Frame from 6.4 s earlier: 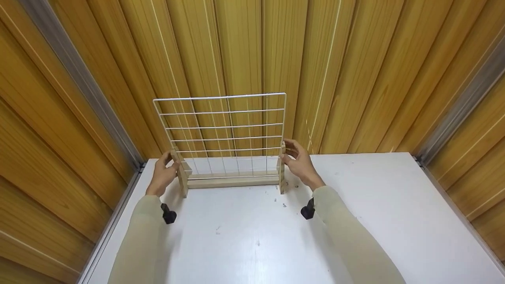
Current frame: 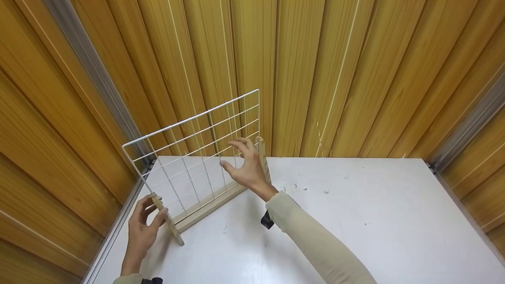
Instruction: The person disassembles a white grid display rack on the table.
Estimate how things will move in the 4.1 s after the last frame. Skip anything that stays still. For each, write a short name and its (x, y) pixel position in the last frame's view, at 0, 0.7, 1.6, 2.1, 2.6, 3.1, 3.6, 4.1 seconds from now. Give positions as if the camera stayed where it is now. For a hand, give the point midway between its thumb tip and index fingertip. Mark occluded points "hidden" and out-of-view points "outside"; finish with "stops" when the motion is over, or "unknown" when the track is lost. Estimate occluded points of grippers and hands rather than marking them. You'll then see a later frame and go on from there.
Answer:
white wire grid panel: (203, 161) (203, 161) (202, 161) (202, 161) (202, 160) (199, 153) (198, 147) (197, 142)

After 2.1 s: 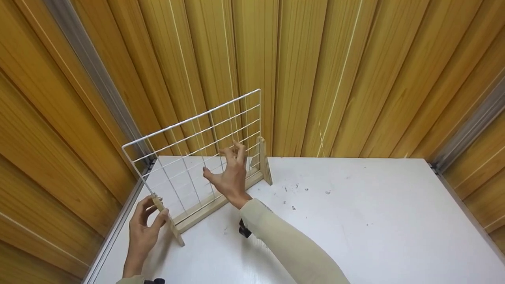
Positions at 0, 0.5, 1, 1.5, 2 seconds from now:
white wire grid panel: (203, 161) (203, 160) (200, 154) (199, 147) (198, 143)
right hand: (214, 163) (214, 162) (212, 155) (211, 149) (210, 144)

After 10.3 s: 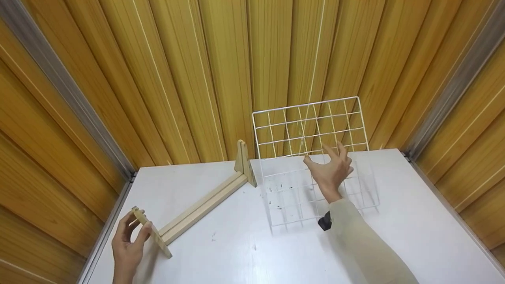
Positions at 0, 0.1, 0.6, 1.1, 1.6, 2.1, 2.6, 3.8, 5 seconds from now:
white wire grid panel: hidden (316, 165) (319, 168) (320, 170) (322, 173) (323, 175) (324, 178) (325, 185) (324, 191)

